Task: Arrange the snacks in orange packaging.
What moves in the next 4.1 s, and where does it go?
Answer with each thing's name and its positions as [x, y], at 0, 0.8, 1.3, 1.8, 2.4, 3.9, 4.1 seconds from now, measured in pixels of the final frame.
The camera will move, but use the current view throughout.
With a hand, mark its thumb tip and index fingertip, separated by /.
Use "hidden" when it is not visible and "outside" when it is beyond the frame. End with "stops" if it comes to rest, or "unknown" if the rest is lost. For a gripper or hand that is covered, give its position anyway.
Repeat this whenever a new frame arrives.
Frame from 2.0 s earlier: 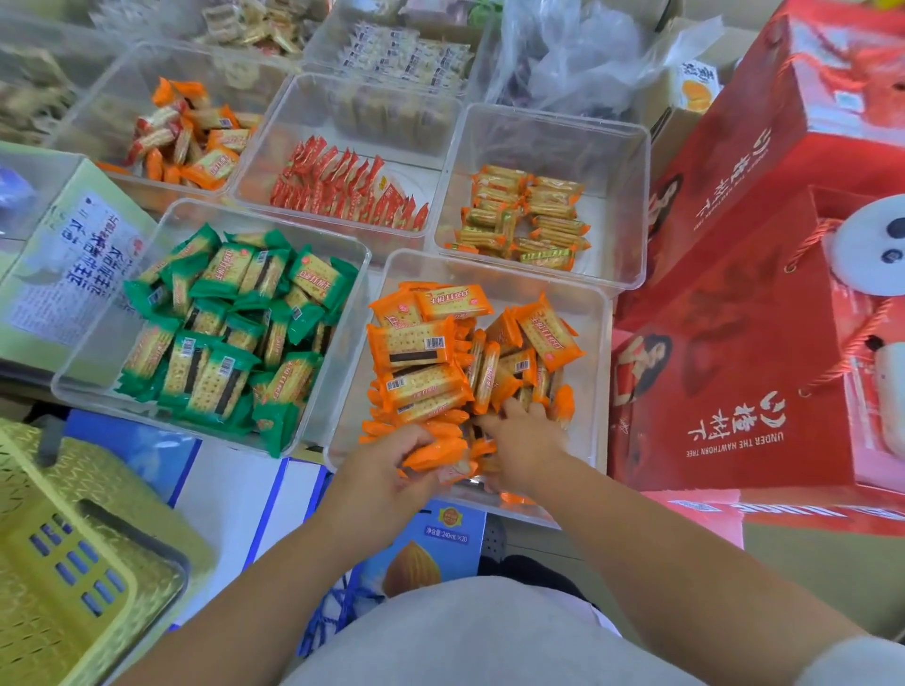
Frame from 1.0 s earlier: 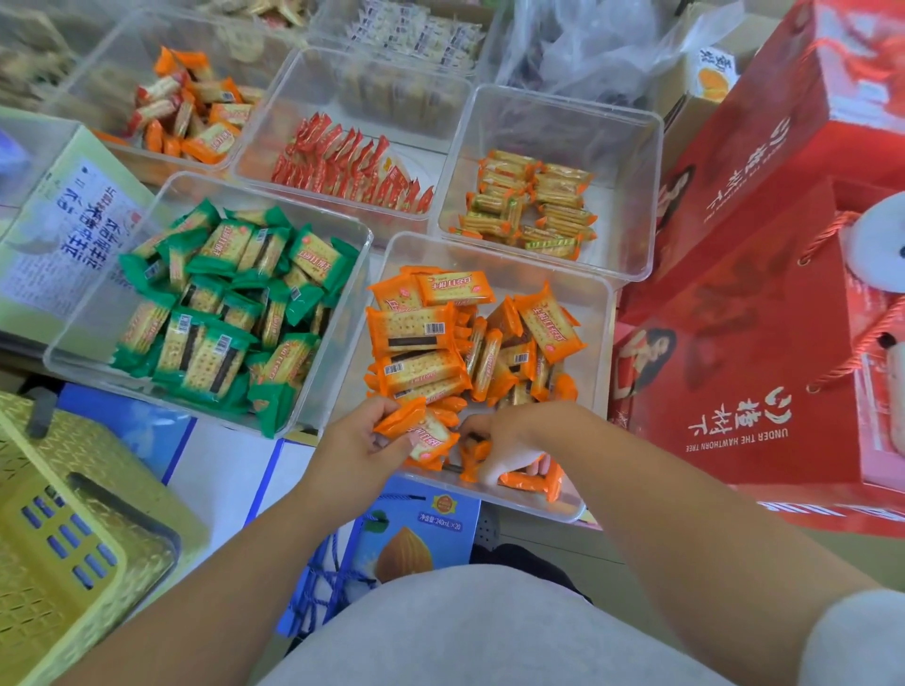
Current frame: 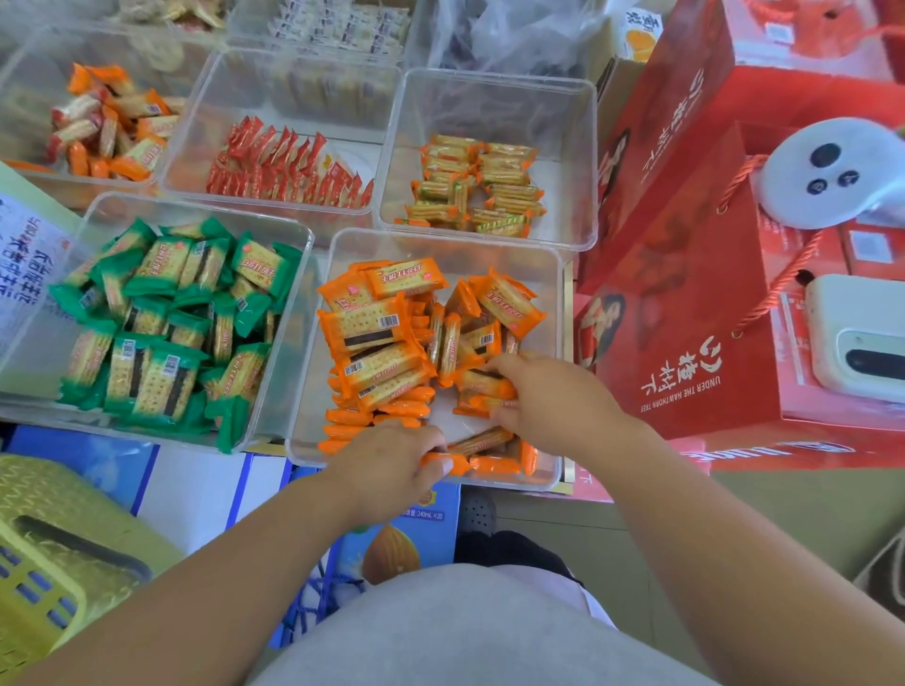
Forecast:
orange cracker packet: [441, 463] [465, 466] [465, 466] [465, 466] hidden hidden hidden
bunch of orange cracker packets: [485, 392] [527, 396] [533, 394] [532, 392] [530, 394] [494, 376] [494, 376]
left hand: [450, 460]/[442, 459] [487, 447]/[475, 444] [476, 450]/[485, 420] [483, 438]/[473, 441] [492, 432]/[464, 449] [441, 447]/[449, 391] [439, 446]/[450, 408]
right hand: [491, 407]/[488, 363] [524, 414]/[537, 359] [528, 415]/[543, 358] [526, 420]/[547, 359] [523, 420]/[540, 358] [468, 453]/[449, 417] [480, 444]/[483, 417]

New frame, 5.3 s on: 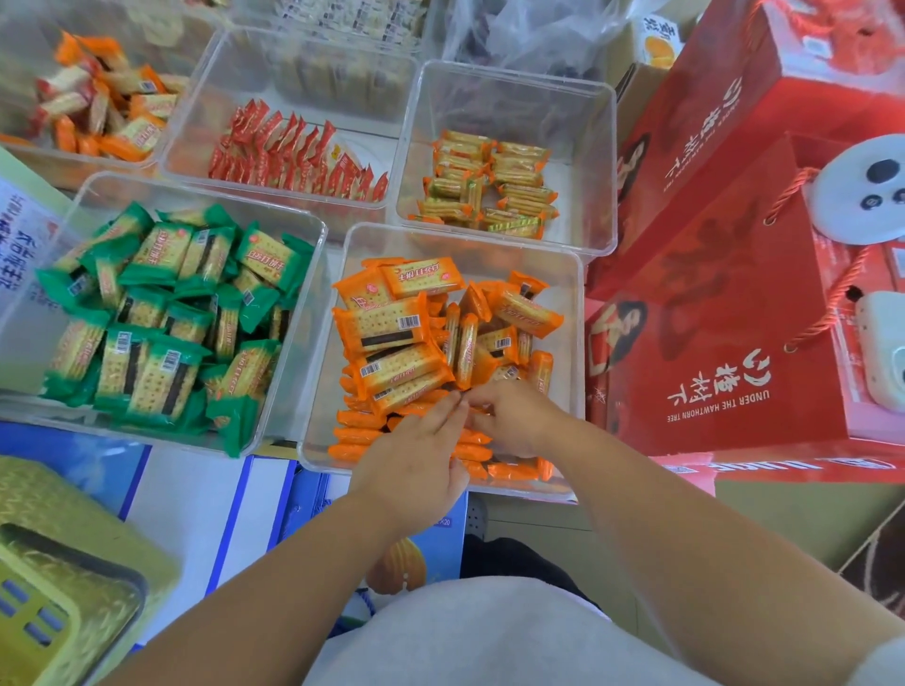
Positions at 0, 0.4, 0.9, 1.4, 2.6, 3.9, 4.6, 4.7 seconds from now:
orange cracker packet: hidden [496, 389] [471, 399] [465, 421] hidden hidden hidden hidden
orange cracker packet: [467, 349] [467, 349] [467, 349] [504, 354] [470, 398] hidden hidden hidden
orange cracker packet: hidden hidden hidden [452, 339] [452, 339] [459, 351] [470, 364] [474, 379]
left hand: [462, 450]/[466, 392] [462, 448]/[463, 397] [462, 451]/[462, 394] [461, 451]/[463, 396] [466, 450]/[466, 379] [470, 448]/[467, 388] [474, 450]/[469, 382] [474, 449]/[470, 370]
right hand: [462, 415]/[453, 410] [531, 434]/[523, 425] [457, 371]/[443, 372] [516, 376]/[518, 341] [484, 418]/[447, 390] [453, 338]/[480, 346] [473, 387]/[476, 367] [485, 391]/[476, 373]

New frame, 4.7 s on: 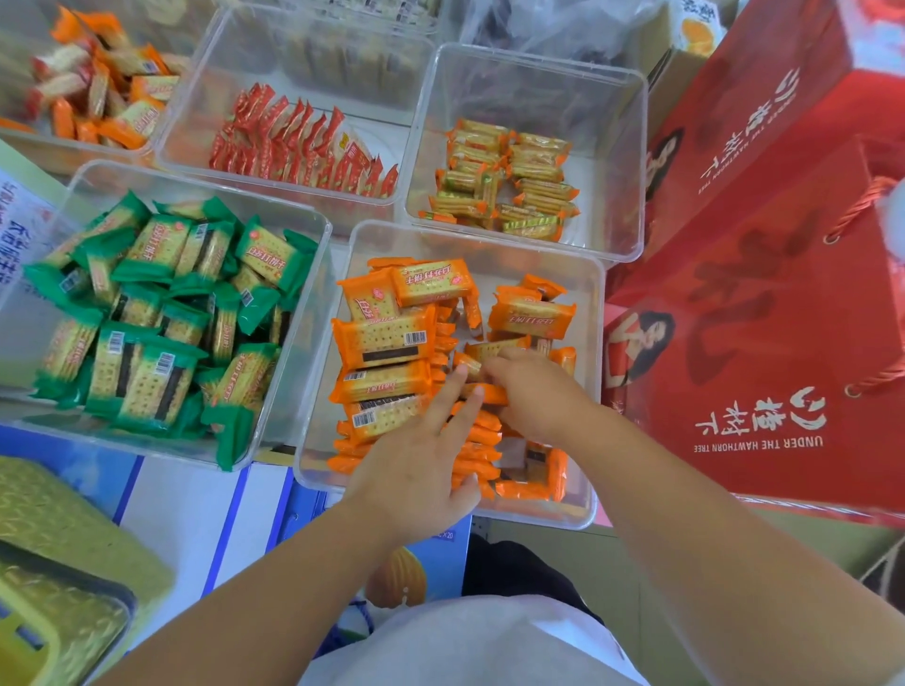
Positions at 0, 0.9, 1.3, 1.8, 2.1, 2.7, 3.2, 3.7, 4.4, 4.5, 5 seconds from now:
orange cracker packet: [498, 349] [493, 358] [468, 374] [469, 362] [469, 372] [469, 372] hidden hidden hidden hidden hidden
orange cracker packet: hidden hidden hidden [483, 347] [483, 353] [482, 349] [473, 360] [472, 366] hidden hidden hidden
orange cracker packet: [533, 318] [533, 318] [533, 318] [533, 318] [533, 318] [533, 318] [533, 318] [508, 319] [489, 332] [489, 340] [466, 349]
left hand: [481, 470]/[479, 384] [484, 470]/[473, 386] [485, 470]/[470, 388] [485, 445]/[484, 368] [482, 450]/[474, 384] [479, 448]/[470, 391] [477, 449]/[475, 387] [489, 449]/[478, 366] [488, 447]/[482, 366] [487, 448]/[481, 368] [470, 460]/[451, 383]
right hand: [495, 403]/[485, 383] [501, 373]/[497, 338] [460, 382]/[459, 371] [480, 348]/[495, 357] [505, 353]/[512, 350] [514, 364]/[500, 337] [472, 361]/[461, 345] [526, 326]/[528, 293] [504, 338]/[506, 321] [481, 349]/[482, 331] [484, 349]/[470, 329]

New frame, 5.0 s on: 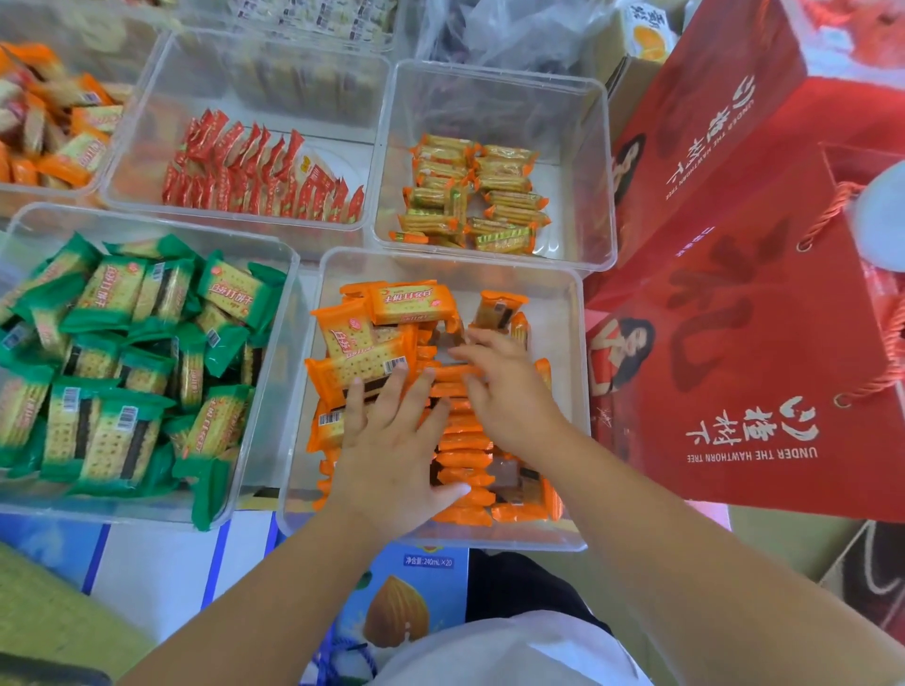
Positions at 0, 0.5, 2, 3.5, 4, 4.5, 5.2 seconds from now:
orange cracker packet: [496, 313] [496, 313] [496, 313] [475, 319] [457, 330] [455, 332] hidden
orange cracker packet: hidden [482, 358] [442, 350] [457, 343] hidden hidden hidden
orange cracker packet: [412, 301] [412, 301] [412, 301] [412, 301] [428, 301] [446, 299] [460, 316]
left hand: [463, 488]/[437, 409] [399, 495]/[371, 424] [479, 456]/[450, 373] [487, 432]/[462, 340] [429, 339]/[421, 292] [417, 308]/[424, 290] [446, 321]/[452, 322]
right hand: [468, 371]/[452, 351] [465, 391]/[446, 415] [434, 345]/[456, 328] [480, 323]/[481, 311] [457, 336]/[449, 318] [458, 347]/[453, 316] [457, 347]/[479, 306]

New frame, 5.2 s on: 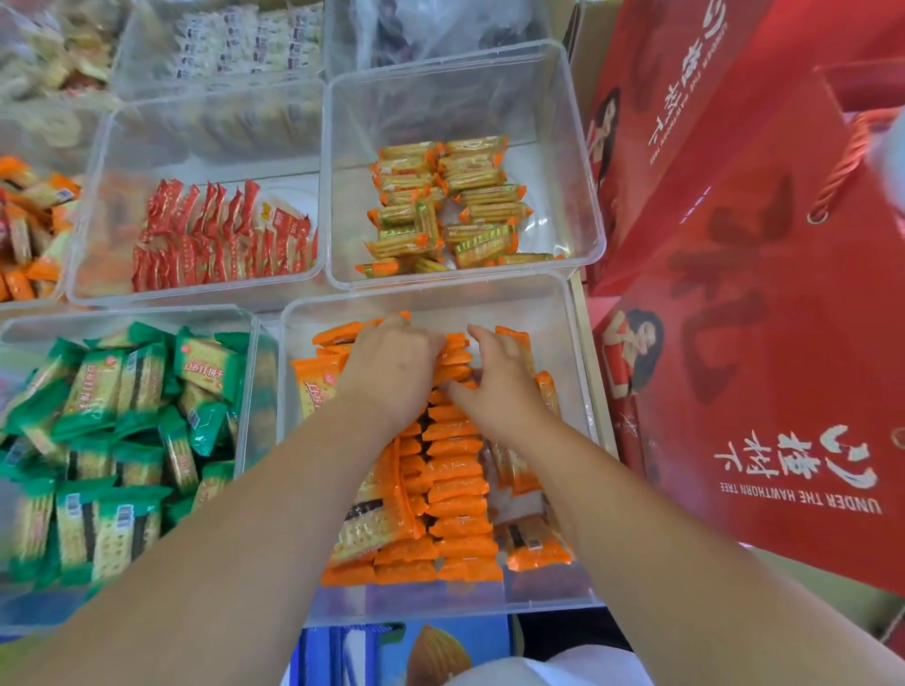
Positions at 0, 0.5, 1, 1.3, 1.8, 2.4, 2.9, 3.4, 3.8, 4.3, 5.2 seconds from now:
orange cracker packet: [444, 342] [393, 341] [393, 341] hidden hidden hidden hidden hidden hidden hidden hidden
orange cracker packet: [318, 385] [353, 370] [341, 386] [375, 298] [436, 323] [448, 321] [440, 318] stops
orange cracker packet: [546, 395] [546, 395] [546, 395] [546, 395] [546, 395] [546, 395] [546, 395] [546, 395] [546, 395] [546, 395] [540, 435]
left hand: [425, 355]/[434, 353] [339, 380]/[320, 336] [320, 410]/[308, 393] [372, 307]/[364, 295] [435, 321]/[435, 307] [466, 360]/[456, 323] [419, 346]/[441, 300] [420, 339]/[442, 295] [431, 350]/[443, 306] [483, 455]/[478, 410] [510, 590]/[538, 534]
right hand: [446, 378]/[465, 325] [443, 382]/[436, 338] [443, 383]/[435, 340] [442, 382]/[434, 338] [443, 382]/[438, 330] [472, 421]/[473, 372] [444, 351]/[451, 333] [455, 328]/[458, 336] [445, 338]/[438, 348] [499, 467]/[486, 463] [544, 501]/[532, 480]

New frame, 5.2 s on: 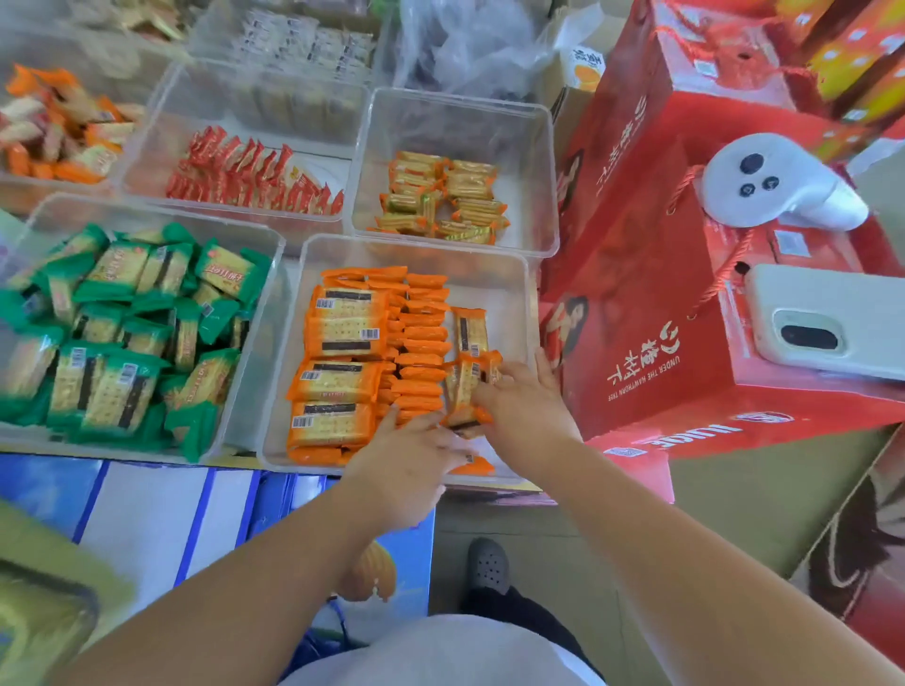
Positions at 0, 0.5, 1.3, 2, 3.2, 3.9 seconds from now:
orange cracker packet: [491, 371] [502, 370] [492, 414] [476, 409] [470, 436] [472, 431]
orange cracker packet: [464, 392] [464, 392] [464, 392] [464, 392] [471, 399] [483, 399]
left hand: [448, 481]/[476, 444] [460, 493]/[467, 416] [468, 517]/[462, 435] [470, 446]/[454, 447] [476, 375]/[474, 353] [471, 407]/[473, 387]
right hand: [485, 419]/[479, 404] [504, 442]/[456, 423] [490, 375]/[492, 365] [488, 418]/[478, 390] [508, 440]/[488, 432] [501, 429]/[496, 436]

